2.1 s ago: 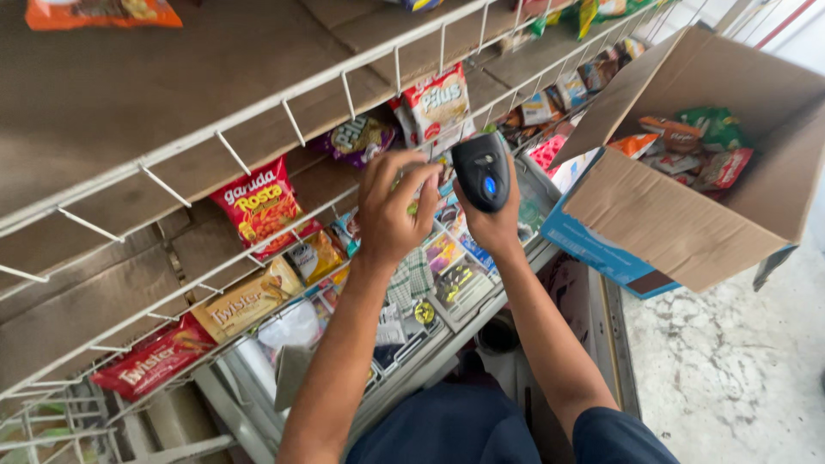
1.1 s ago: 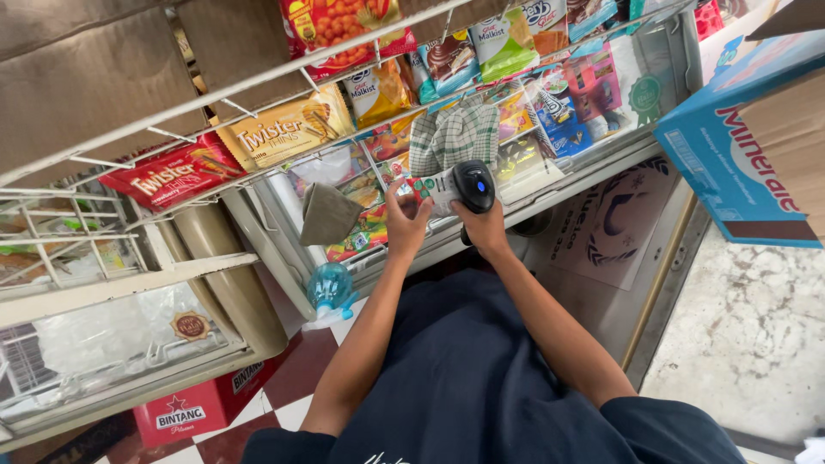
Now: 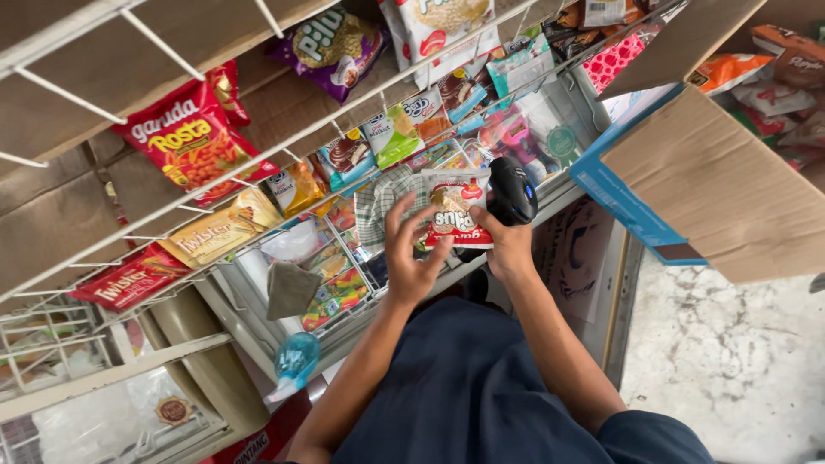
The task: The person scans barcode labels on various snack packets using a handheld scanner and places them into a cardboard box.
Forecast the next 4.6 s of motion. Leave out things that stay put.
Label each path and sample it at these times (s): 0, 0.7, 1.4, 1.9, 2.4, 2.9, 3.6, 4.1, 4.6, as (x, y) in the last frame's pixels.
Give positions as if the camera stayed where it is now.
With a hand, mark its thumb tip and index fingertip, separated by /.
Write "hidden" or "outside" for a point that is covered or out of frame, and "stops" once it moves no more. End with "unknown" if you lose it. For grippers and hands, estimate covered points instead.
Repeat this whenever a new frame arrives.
black handheld barcode scanner: (511, 191) (559, 185) (565, 171) (535, 216) (540, 217) (569, 157) (562, 37) outside (497, 12)
red and white Garuda Pilus packet: (456, 210) (503, 187) (517, 189) (469, 169) (472, 176) (526, 140) outside outside outside
left hand: (454, 241)/(438, 214) (491, 212)/(466, 183) (512, 219)/(494, 183) (485, 203)/(464, 170) (495, 213)/(478, 181) (537, 222)/(520, 165) (453, 54)/(446, 42) (422, 13)/outside (436, 29)/outside
right hand: (474, 212)/(491, 190) (518, 209)/(533, 187) (530, 199)/(544, 172) (523, 240)/(525, 229) (524, 243)/(535, 229) (515, 191)/(526, 154) (520, 64)/(531, 44) (483, 41)/outside (479, 44)/outside

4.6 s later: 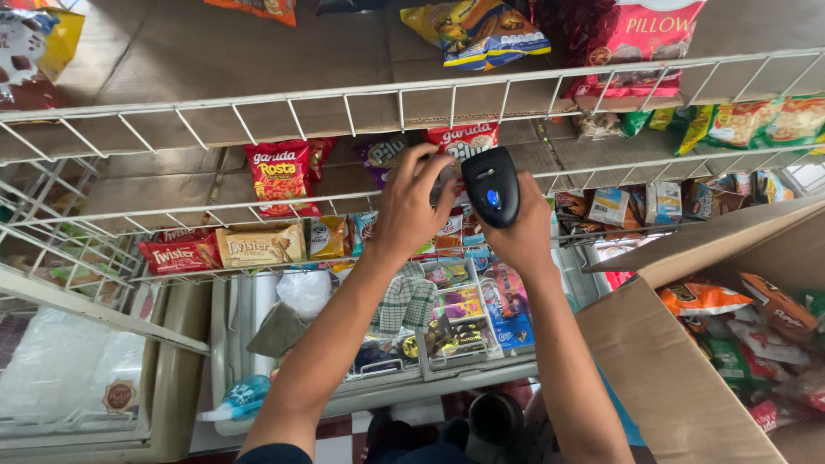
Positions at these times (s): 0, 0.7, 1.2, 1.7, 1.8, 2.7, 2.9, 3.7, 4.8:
black handheld barcode scanner: (491, 186) (576, 291) (797, 375) (780, 418) (751, 419) (727, 425) (764, 420) (561, 402) (469, 362)
red and white Garuda Pilus packet: (460, 152) (482, 185) stops
brown and yellow Gery Snack Bantal packet: hidden (706, 348) (706, 348) (706, 348) (706, 348) (644, 386) (733, 368) (595, 286) (370, 354)
left hand: (453, 183)/(449, 158) (540, 268)/(540, 260) (728, 312)/(728, 309) (702, 348)/(705, 333) (717, 364)/(718, 343) (668, 412)/(665, 415) (728, 387)/(752, 384) (545, 339)/(575, 313) (391, 372)/(398, 347)
right hand: (476, 199)/(500, 181) (564, 305)/(590, 261) (794, 416)/(823, 359) (807, 454)/(792, 385) (790, 454)/(758, 386) (767, 460)/(718, 399) (788, 452)/(761, 407) (549, 411)/(557, 353) (426, 370)/(442, 360)

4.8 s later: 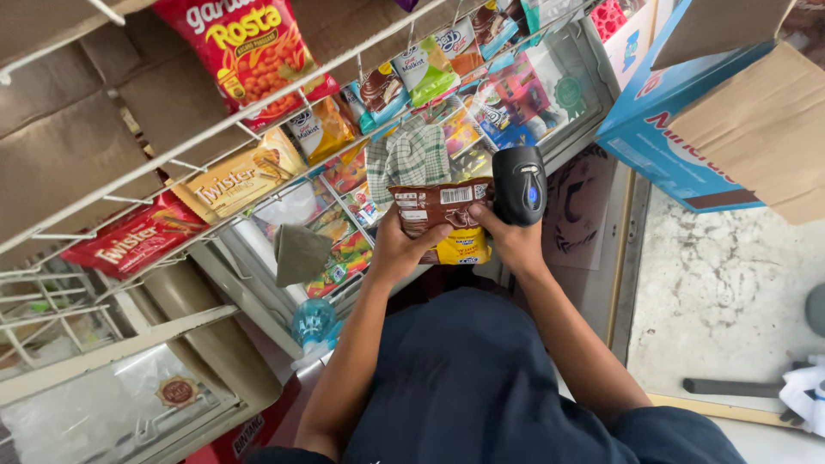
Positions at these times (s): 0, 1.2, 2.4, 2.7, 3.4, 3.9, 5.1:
black handheld barcode scanner: (518, 184) (426, 240) (434, 187) (380, 200) hidden hidden hidden
brown and yellow Gery Snack Bantal packet: (446, 219) (379, 221) (377, 265) (287, 306) hidden hidden hidden
left hand: (447, 227)/(436, 200) (357, 208)/(359, 213) (417, 331)/(397, 318) (272, 353)/(214, 319) unknown
right hand: (474, 211)/(485, 194) (412, 265)/(420, 241) (416, 240)/(416, 208) (354, 268)/(354, 225) unknown

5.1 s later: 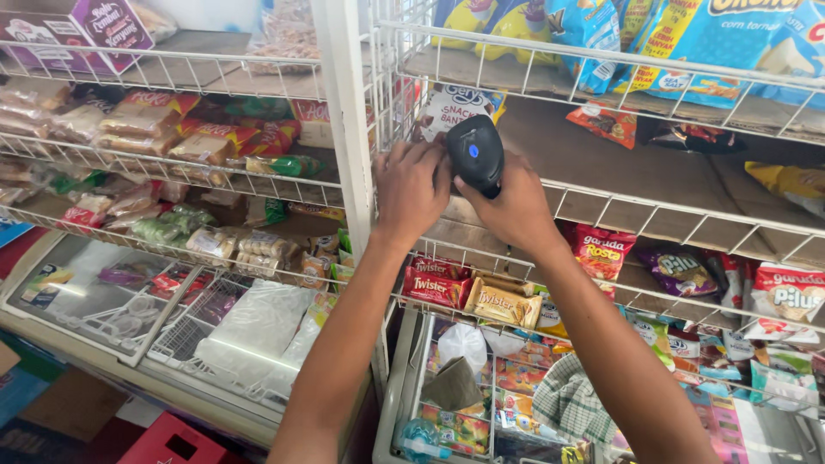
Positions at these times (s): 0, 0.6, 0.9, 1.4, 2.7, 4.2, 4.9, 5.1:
black handheld barcode scanner: (476, 153) (763, 412) outside outside outside outside outside outside
brown and yellow Gery Snack Bantal packet: (454, 119) (492, 149) hidden hidden hidden hidden hidden hidden
bright orange snack packet: hidden hidden outside outside outside outside (509, 456) (523, 409)
left hand: (447, 162)/(445, 150) (701, 374)/(708, 369) outside outside outside outside (494, 430)/(497, 430) (490, 404)/(491, 397)
right hand: (457, 187)/(468, 163) (713, 402)/(734, 374) outside outside outside outside outside outside

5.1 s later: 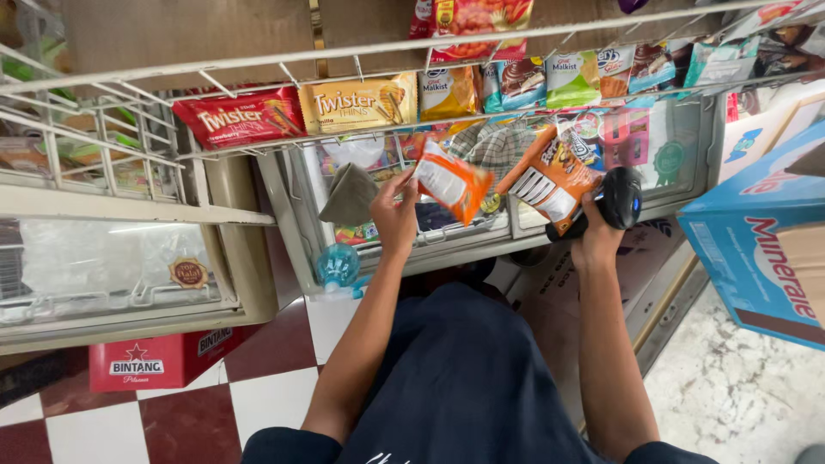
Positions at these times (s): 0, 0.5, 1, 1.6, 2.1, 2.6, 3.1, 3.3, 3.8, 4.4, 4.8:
black handheld barcode scanner: (619, 198) (521, 202) (543, 191) (538, 181) (512, 178) (488, 181) (482, 206) (454, 234) (447, 243) (586, 173) (693, 171)
orange-brown Poppins packet: (550, 178) (455, 217) (453, 222) (483, 244) (471, 235) (457, 223) (420, 189) (415, 179) (425, 185) (514, 233) (564, 129)
bright orange snack packet: (451, 179) (428, 190) (424, 189) (424, 189) (424, 189) (424, 189) (461, 156) (458, 159) (465, 165) (455, 207) (449, 232)
left hand: (416, 182)/(416, 172) (445, 220)/(418, 188) (437, 221)/(426, 205) (473, 232)/(467, 220) (457, 217)/(462, 216) (452, 212)/(455, 208) (420, 188)/(416, 177) (418, 188)/(414, 176) (423, 194)/(418, 179) (491, 271)/(498, 271) (487, 200)/(512, 169)
right hand: (583, 196)/(601, 180) (496, 217)/(505, 197) (500, 204)/(514, 193) (501, 212)/(510, 194) (488, 210)/(497, 190) (468, 206)/(506, 178) (454, 232)/(468, 229) (433, 259)/(439, 252) (420, 268)/(425, 262) (617, 185)/(564, 170) (595, 205)/(652, 135)

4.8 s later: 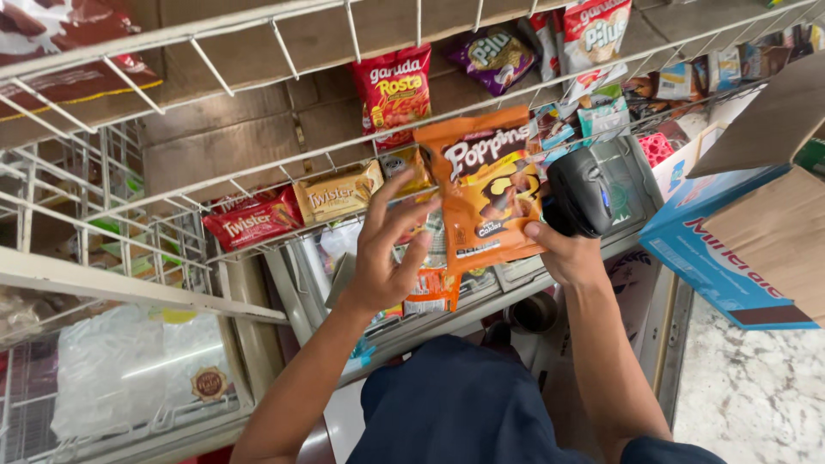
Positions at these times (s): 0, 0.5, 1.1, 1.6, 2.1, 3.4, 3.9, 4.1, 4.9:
black handheld barcode scanner: (579, 193) (594, 158) (603, 82) outside outside (481, 274) (471, 275) (489, 266) (514, 239)
orange-brown Poppins packet: (487, 188) (504, 146) outside outside outside hidden hidden hidden hidden
bright orange snack packet: (431, 291) (431, 291) (431, 291) (431, 291) (431, 291) (431, 291) (445, 301) (447, 285) (478, 247)
left hand: (434, 232)/(442, 207) (469, 211)/(483, 177) (437, 80)/(425, 56) outside outside (443, 293)/(429, 271) (446, 310)/(428, 281) (449, 294)/(428, 269) (467, 265)/(453, 242)
right hand: (526, 233)/(546, 179) (528, 188)/(541, 145) (535, 98)/(563, 72) (548, 7)/outside outside (466, 285)/(470, 286) (457, 290)/(458, 287) (470, 280)/(473, 278) (492, 259)/(499, 252)

